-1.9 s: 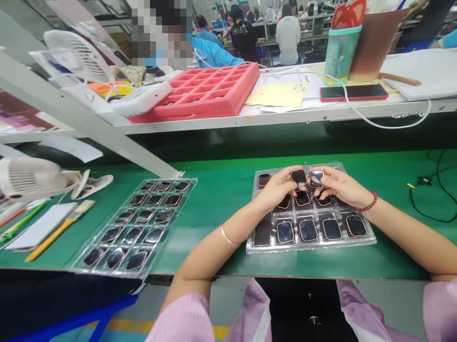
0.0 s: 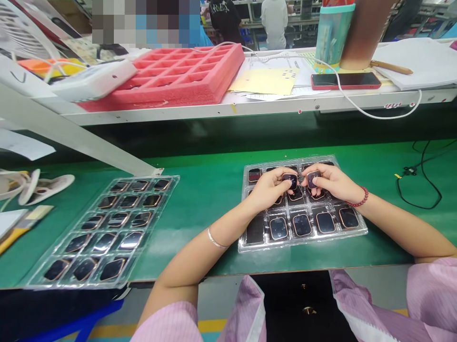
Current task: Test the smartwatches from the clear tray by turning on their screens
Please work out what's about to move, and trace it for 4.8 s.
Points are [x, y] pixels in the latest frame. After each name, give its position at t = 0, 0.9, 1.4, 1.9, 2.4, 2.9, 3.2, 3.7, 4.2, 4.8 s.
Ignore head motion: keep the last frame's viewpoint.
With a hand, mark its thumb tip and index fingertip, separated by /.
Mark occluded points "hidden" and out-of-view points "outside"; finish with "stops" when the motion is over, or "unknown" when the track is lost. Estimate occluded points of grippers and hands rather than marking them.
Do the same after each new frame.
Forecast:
left hand: [297, 181]/[297, 175] [293, 185]/[294, 175] [297, 185]/[295, 166] [293, 187]/[295, 170] [294, 183]/[295, 174] [293, 183]/[296, 175] [293, 184]/[296, 175] [292, 185]/[293, 171] stops
right hand: [307, 180]/[303, 176] [310, 186]/[299, 175] [309, 185]/[300, 167] [312, 186]/[302, 169] [309, 183]/[301, 175] [309, 184]/[301, 175] [309, 184]/[301, 175] [310, 187]/[299, 172] stops

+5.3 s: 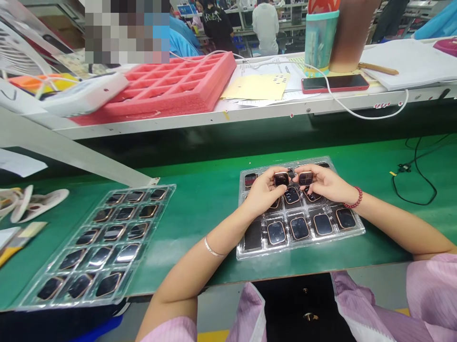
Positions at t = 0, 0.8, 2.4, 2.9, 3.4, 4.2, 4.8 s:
square rose-gold smartwatch: [281, 180] [281, 178] [285, 180] [286, 182] [285, 182] [255, 217] [253, 226]
square rose-gold smartwatch: [305, 179] [305, 178] hidden [301, 183] [302, 181] [332, 190] [332, 196]
square rose-gold smartwatch: [299, 228] [299, 228] [299, 228] [299, 228] [299, 228] [299, 228] [307, 224]
left hand: [289, 189]/[287, 173] [280, 192]/[288, 171] [300, 196]/[295, 170] [293, 192]/[290, 174] [290, 188]/[289, 172] [263, 209]/[262, 209] [282, 233]/[279, 227]

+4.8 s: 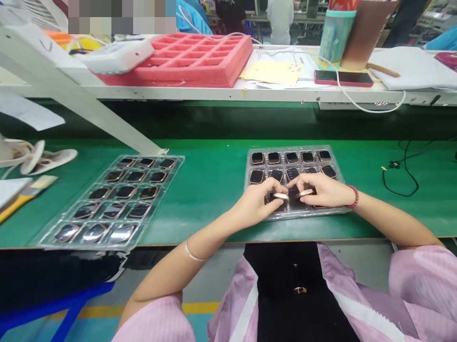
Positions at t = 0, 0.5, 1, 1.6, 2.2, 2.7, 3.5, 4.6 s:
square rose-gold smartwatch: [281, 197] [289, 157] [283, 155] [284, 163] [288, 161] [287, 163] [282, 161] [282, 161]
square rose-gold smartwatch: [305, 194] [301, 153] [302, 155] [308, 160] [310, 159] [306, 160] [304, 158] [304, 162]
left hand: [283, 198]/[281, 194] [289, 156]/[293, 145] [284, 160]/[286, 147] [287, 157]/[289, 156] [290, 164]/[295, 158] [287, 163]/[295, 157] [285, 165]/[288, 156] [284, 157]/[287, 153]
right hand: [299, 197]/[301, 193] [303, 156]/[296, 145] [301, 159]/[294, 149] [303, 157]/[298, 155] [304, 162]/[298, 158] stops

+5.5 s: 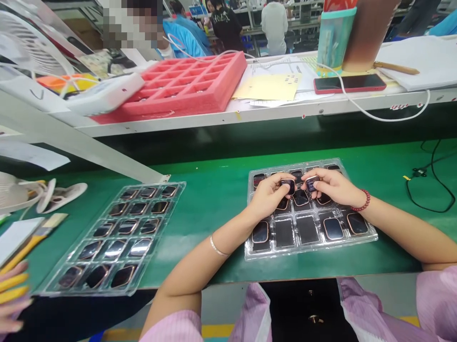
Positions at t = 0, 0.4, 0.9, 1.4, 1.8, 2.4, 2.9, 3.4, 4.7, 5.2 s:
square rose-gold smartwatch: [287, 186] [288, 186] [288, 183] [285, 186] [284, 186] [287, 185] [294, 177] [291, 180] [291, 188] [293, 182]
square rose-gold smartwatch: [312, 184] [313, 183] [314, 177] [313, 183] [311, 184] [312, 180] [318, 176] [315, 178] [312, 183] [317, 181]
left hand: [293, 187]/[296, 180] [293, 186]/[296, 180] [295, 189]/[294, 177] [295, 189]/[293, 178] [293, 191]/[292, 177] [295, 190]/[295, 177] [299, 188]/[300, 168] [298, 187]/[298, 169] [294, 180]/[292, 181] [298, 182]/[299, 174]
right hand: [310, 187]/[302, 181] [310, 187]/[302, 180] [314, 187]/[303, 172] [314, 188]/[300, 177] [313, 190]/[300, 178] [314, 188]/[302, 175] [316, 181]/[307, 168] [315, 185]/[304, 172] [310, 182]/[303, 181] [310, 186]/[306, 182]

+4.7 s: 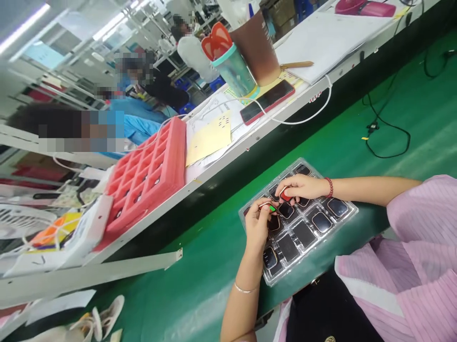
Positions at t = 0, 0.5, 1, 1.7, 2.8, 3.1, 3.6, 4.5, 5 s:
square rose-gold smartwatch: [271, 209] [270, 203] [271, 202] [270, 200] [269, 201] [269, 201] [255, 195] [272, 202] [271, 203]
square rose-gold smartwatch: [285, 195] [287, 191] [287, 191] [288, 190] [284, 191] [283, 190] [284, 176] [287, 192] [287, 192]
left hand: [269, 203]/[271, 201] [272, 202]/[273, 192] [277, 207]/[274, 192] [275, 205]/[273, 188] [277, 209]/[272, 191] [279, 208]/[267, 186] [244, 190]/[267, 193] [277, 206]/[274, 190] [278, 207]/[273, 190]
right hand: [283, 195]/[277, 198] [284, 200]/[280, 197] [289, 200]/[278, 193] [285, 200]/[282, 194] [289, 198]/[275, 190] [287, 200]/[272, 186] [282, 164]/[278, 185] [288, 202]/[278, 194] [287, 202]/[279, 195]

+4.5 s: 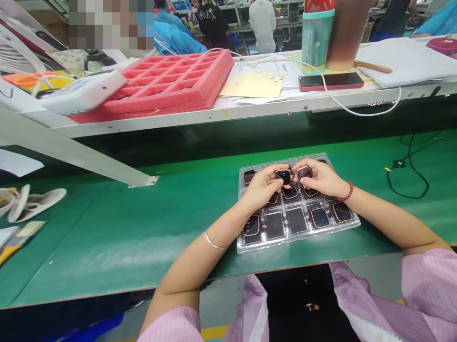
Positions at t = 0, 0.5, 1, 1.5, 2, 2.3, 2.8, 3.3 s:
square rose-gold smartwatch: [283, 177] [282, 177] [282, 178] [282, 175] [281, 176] [281, 172] [271, 257] [290, 182]
square rose-gold smartwatch: [304, 174] [304, 174] [303, 176] [302, 176] [305, 175] [304, 174] [300, 173] [346, 228]
left hand: [288, 182]/[289, 167] [288, 183]/[288, 167] [287, 183]/[289, 168] [286, 185]/[288, 168] [287, 186]/[287, 166] [285, 182]/[290, 169] [236, 292]/[296, 241] [295, 189]/[293, 174]
right hand: [299, 183]/[294, 172] [299, 183]/[294, 172] [299, 183]/[293, 172] [300, 182]/[292, 172] [302, 183]/[295, 174] [302, 185]/[294, 172] [307, 171]/[292, 164] [390, 262]/[313, 225]

